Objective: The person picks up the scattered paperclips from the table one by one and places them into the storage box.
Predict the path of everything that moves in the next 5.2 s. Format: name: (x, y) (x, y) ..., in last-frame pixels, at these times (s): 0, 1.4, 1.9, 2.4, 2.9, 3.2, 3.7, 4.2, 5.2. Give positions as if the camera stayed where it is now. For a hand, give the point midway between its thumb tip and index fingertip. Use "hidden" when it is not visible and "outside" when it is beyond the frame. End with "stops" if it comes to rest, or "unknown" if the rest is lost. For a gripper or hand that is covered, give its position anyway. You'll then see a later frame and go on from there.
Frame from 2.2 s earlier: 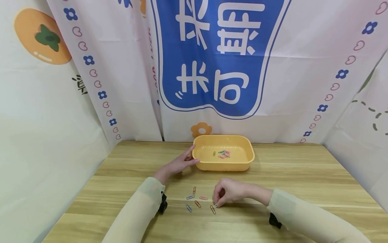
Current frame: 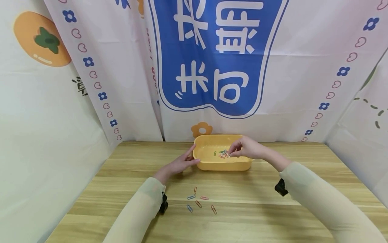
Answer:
red paperclip: (214, 210) (214, 210) (214, 210) (214, 210) (214, 210) (214, 210) (214, 210) (211, 208) (217, 199)
right hand: (224, 156) (221, 150) (219, 148) (217, 167) (211, 197) (207, 205) (207, 209) (207, 208) (214, 196)

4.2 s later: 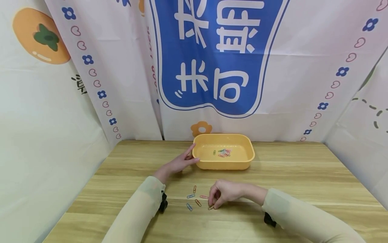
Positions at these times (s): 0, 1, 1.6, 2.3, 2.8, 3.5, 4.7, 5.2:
red paperclip: (211, 207) (217, 197) (225, 179) (226, 153) (224, 143) (225, 147) hidden hidden
right hand: (207, 207) (213, 195) (221, 178) (223, 151) (221, 142) (222, 147) (222, 147) (221, 159)

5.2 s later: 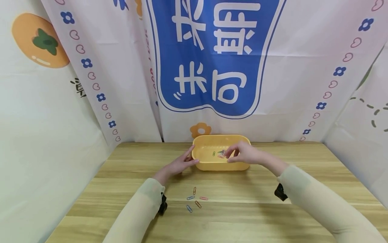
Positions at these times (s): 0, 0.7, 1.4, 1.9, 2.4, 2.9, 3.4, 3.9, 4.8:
pink paperclip: (204, 198) (204, 198) (203, 198) (202, 201) (202, 202) (209, 193) (223, 173) (229, 153) (227, 146)
right hand: (221, 160) (209, 184) (199, 198) (199, 199) (200, 200) (206, 191) (220, 173) (226, 153) (223, 145)

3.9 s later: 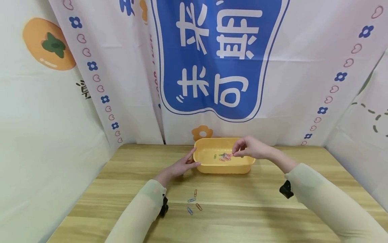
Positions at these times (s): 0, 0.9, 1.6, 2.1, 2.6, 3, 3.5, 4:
right hand: (228, 156) (224, 148) (222, 152) (222, 153) (213, 157) (207, 173) (194, 188) (190, 191)

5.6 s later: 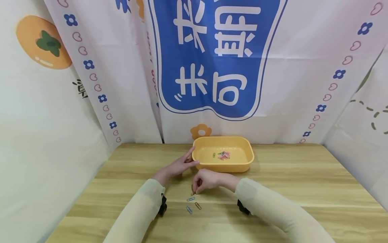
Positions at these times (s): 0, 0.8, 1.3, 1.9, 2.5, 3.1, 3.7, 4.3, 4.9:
red paperclip: (193, 194) (206, 192) (221, 183) (230, 159) (227, 144) (223, 149) hidden hidden hidden
right hand: (190, 192) (202, 191) (217, 184) (227, 160) (223, 145) (220, 149) (220, 149) (217, 157) (206, 187)

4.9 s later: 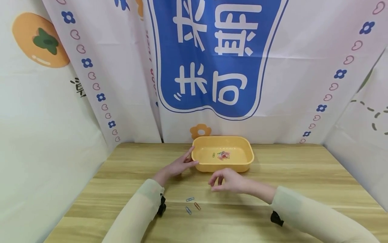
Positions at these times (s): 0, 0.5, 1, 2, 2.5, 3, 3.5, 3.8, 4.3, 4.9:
red paperclip: (197, 206) (197, 206) (195, 205) (198, 205) (209, 198) (224, 191) (236, 171) (236, 158) (231, 144) (227, 144)
right hand: (206, 188) (193, 207) (191, 206) (194, 203) (205, 198) (220, 190) (231, 171) (232, 159) (228, 145) (223, 145)

